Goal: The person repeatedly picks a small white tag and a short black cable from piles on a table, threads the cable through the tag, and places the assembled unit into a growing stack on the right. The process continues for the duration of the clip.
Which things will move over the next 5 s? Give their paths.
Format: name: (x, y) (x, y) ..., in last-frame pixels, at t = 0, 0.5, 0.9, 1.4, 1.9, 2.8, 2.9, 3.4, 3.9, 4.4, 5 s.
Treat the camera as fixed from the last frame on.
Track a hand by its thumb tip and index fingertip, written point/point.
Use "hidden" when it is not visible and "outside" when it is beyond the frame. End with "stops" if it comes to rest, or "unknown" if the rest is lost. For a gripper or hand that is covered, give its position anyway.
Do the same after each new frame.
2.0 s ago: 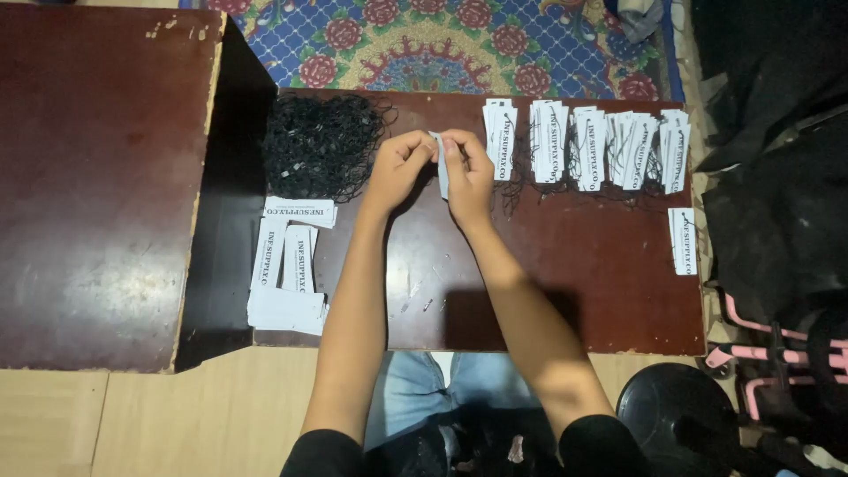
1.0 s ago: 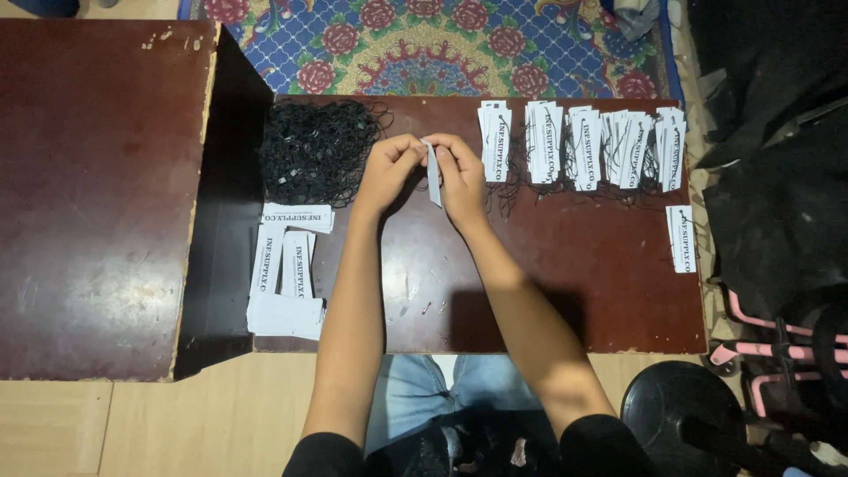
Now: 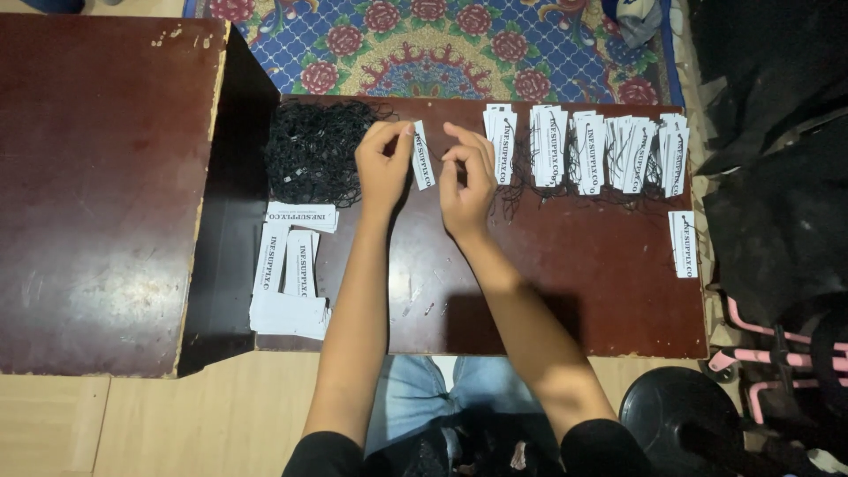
white printed tag: (423, 156) (419, 145) (429, 148) (431, 149) (450, 150) (703, 230) (693, 230) (686, 242) stops
short black cord: (429, 143) (423, 149) (427, 146) (428, 148) (449, 153) (603, 207) (619, 212) (699, 240) (695, 246) stops
left hand: (410, 125)/(417, 128) (401, 121)/(398, 118) (416, 125)/(413, 124) (417, 126)/(416, 125) (406, 123)/(419, 121) (432, 133)/(437, 134) (430, 133)/(435, 136) (430, 133)/(435, 135) (432, 136)/(437, 136) (368, 113)/(389, 130) (332, 119)/(371, 135)
right hand: (454, 156)/(446, 166) (446, 165)/(442, 166) (419, 161)/(435, 153) (427, 162)/(434, 155) (443, 164)/(448, 154) (694, 254)/(701, 246) (691, 254)/(696, 245) (720, 234)/(722, 231) (688, 252)/(683, 276) (551, 214)/(557, 228) (389, 171)/(389, 167)

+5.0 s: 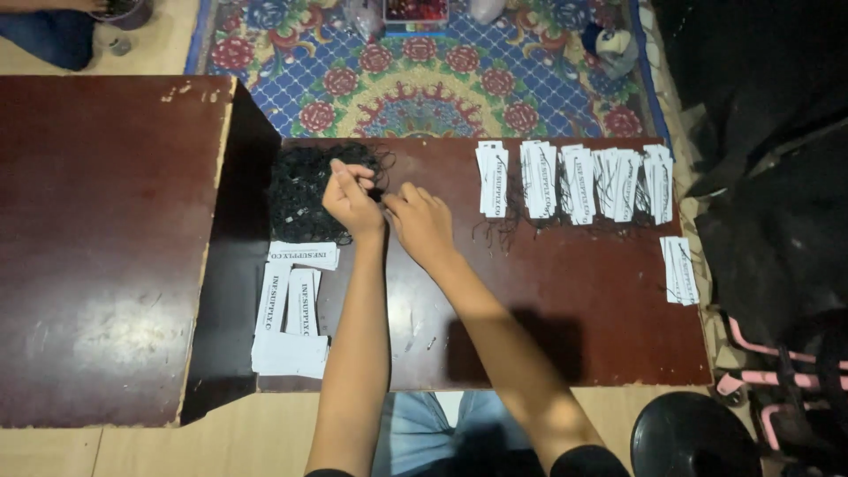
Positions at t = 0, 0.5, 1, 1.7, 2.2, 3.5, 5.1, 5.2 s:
white printed tag: (303, 254) (303, 254) (303, 254) (303, 254) (303, 254) (303, 254) (327, 227) (407, 225)
short black cord: hidden (397, 185) (405, 186) (423, 184) (453, 192) (445, 200) (447, 197) hidden
left hand: (333, 164)/(371, 177) (383, 153)/(396, 171) (390, 158)/(399, 167) (376, 156)/(387, 166) (387, 155)/(401, 166) (433, 177)/(431, 172) (371, 196)/(376, 191) (415, 181)/(422, 175)
right hand: (389, 210)/(388, 206) (401, 195)/(398, 191) (413, 187)/(410, 183) (457, 172)/(451, 171) (494, 161)/(489, 155) (344, 229)/(337, 223) (340, 211)/(330, 207) (406, 183)/(384, 165)

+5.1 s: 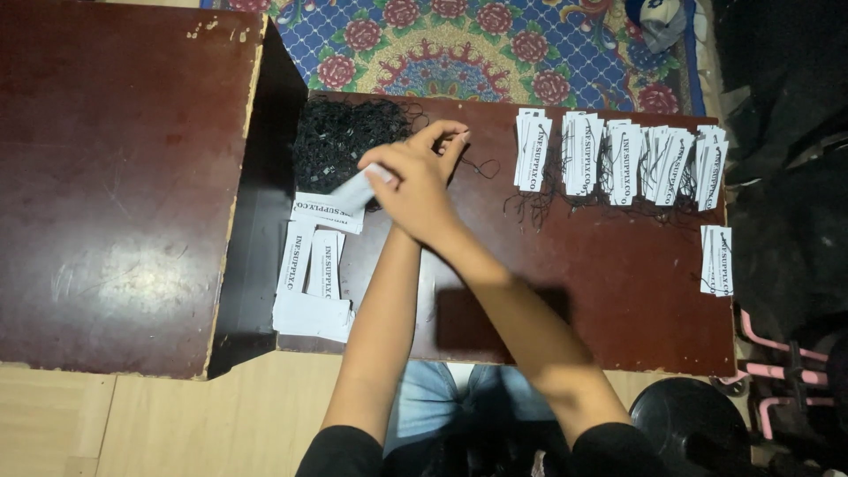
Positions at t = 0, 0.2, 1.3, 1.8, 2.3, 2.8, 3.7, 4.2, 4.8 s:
white printed tag: (358, 189) (444, 193) (488, 176) (490, 172) (489, 175) (483, 176) (465, 146) (468, 147) (738, 240)
short black cord: (482, 167) hidden hidden hidden hidden (489, 153) (464, 156) (466, 151) (594, 204)
left hand: (403, 160)/(408, 155) (448, 147)/(456, 141) (482, 154)/(486, 148) (487, 155)/(490, 150) (483, 158)/(491, 151) (475, 147)/(481, 148) (441, 124)/(440, 121) (441, 126)/(443, 122) (452, 124)/(461, 129)
right hand: (372, 173)/(362, 168) (446, 148)/(424, 126) (481, 158)/(495, 132) (483, 159)/(499, 135) (489, 152)/(488, 150) (495, 152)/(494, 157) (468, 165)/(480, 165) (464, 172)/(477, 167) (711, 265)/(732, 264)

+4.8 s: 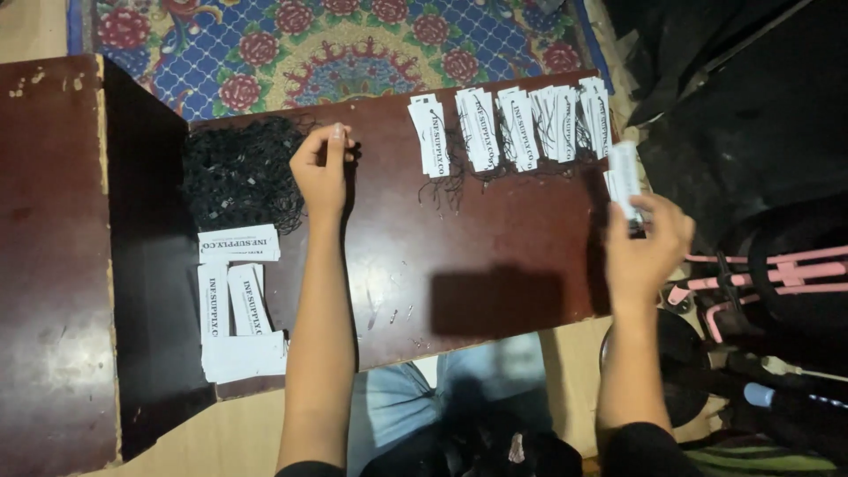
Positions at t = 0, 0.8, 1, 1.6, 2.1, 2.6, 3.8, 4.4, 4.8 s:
white printed tag: (625, 180) (630, 198) (630, 199) (631, 193) (623, 187) (623, 188) (611, 205) stops
short black cord: (489, 176) (637, 201) (638, 200) (640, 192) hidden hidden (615, 200) stops
short black cord: hidden hidden hidden hidden hidden hidden (333, 177) (319, 175) (340, 158)
left hand: (337, 127)/(349, 130) (340, 131)/(352, 137) (340, 131)/(351, 135) (339, 130)/(351, 136) (339, 131)/(350, 137) (336, 131)/(349, 134) (235, 149)/(253, 141) (265, 136)/(291, 143) (322, 141)/(337, 140)
right hand: (612, 207)/(627, 203) (631, 218)/(636, 215) (638, 211)/(639, 213) (623, 189)/(642, 183) (611, 187)/(634, 168) (621, 185)/(639, 172) (483, 193)/(480, 187) (335, 184)/(344, 189) (365, 157)/(363, 159)

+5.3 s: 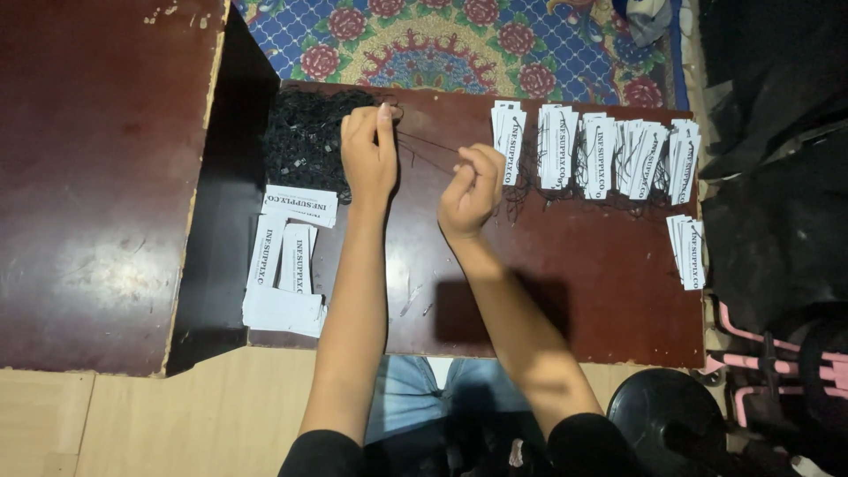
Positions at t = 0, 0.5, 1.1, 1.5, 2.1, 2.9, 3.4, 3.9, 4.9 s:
short black cord: (428, 147) (442, 147) (445, 148) (452, 153) (486, 151) (450, 136) (448, 134) (442, 129) (443, 147)
left hand: (385, 108)/(398, 116) (383, 109)/(393, 122) (380, 110)/(387, 138) (374, 109)/(377, 129) (440, 134)/(440, 153) (439, 133)/(448, 123) (449, 143)/(449, 129) (442, 136)/(442, 132) (437, 140)/(433, 140)
right hand: (471, 160)/(459, 151) (504, 162)/(494, 150) (533, 163)/(522, 154) (546, 165)/(539, 156) (524, 127)/(514, 120) (470, 125)/(472, 115) (453, 136)/(454, 132) (446, 134)/(443, 131) (321, 201)/(320, 195)

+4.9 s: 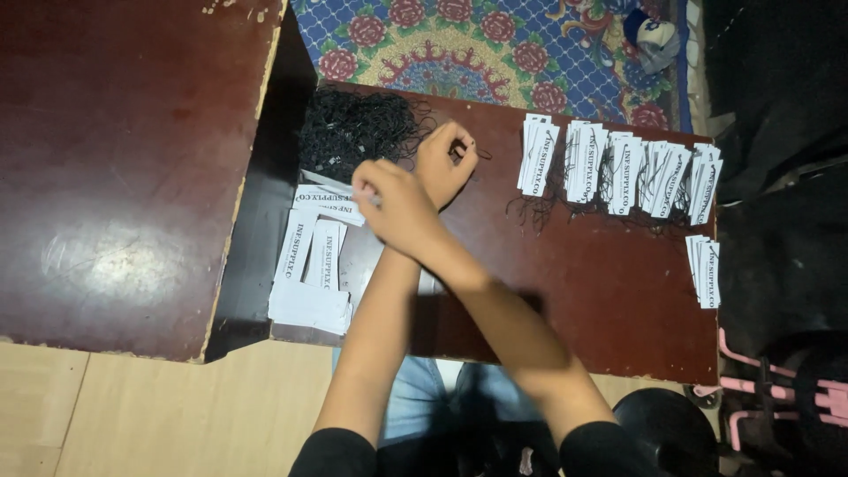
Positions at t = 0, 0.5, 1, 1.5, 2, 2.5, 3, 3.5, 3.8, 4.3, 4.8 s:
white printed tag: (331, 186) (509, 169) (492, 174) (497, 176) (496, 176) (497, 172) (490, 187) (476, 145) (467, 139) (470, 145) (468, 139)
short black cord: (480, 154) (479, 149) hidden hidden hidden hidden hidden (475, 151) (464, 148) stops
left hand: (471, 147)/(467, 147) (470, 144)/(467, 143) (482, 148)/(488, 144) (488, 154)/(493, 141) (484, 152)/(490, 148) (487, 152)/(490, 148) (486, 159)/(497, 156) (463, 129)/(468, 125) (445, 118)/(448, 111) (453, 117)/(449, 106) (443, 114)/(440, 106)
right hand: (360, 198)/(360, 192) (517, 166)/(522, 154) (493, 159)/(498, 132) (499, 159)/(505, 131) (498, 161)/(495, 145) (493, 160)/(493, 146) (495, 158)/(494, 156) (487, 172)/(487, 182) (485, 175)/(481, 180) (470, 168)/(487, 167) (469, 169)/(484, 165)

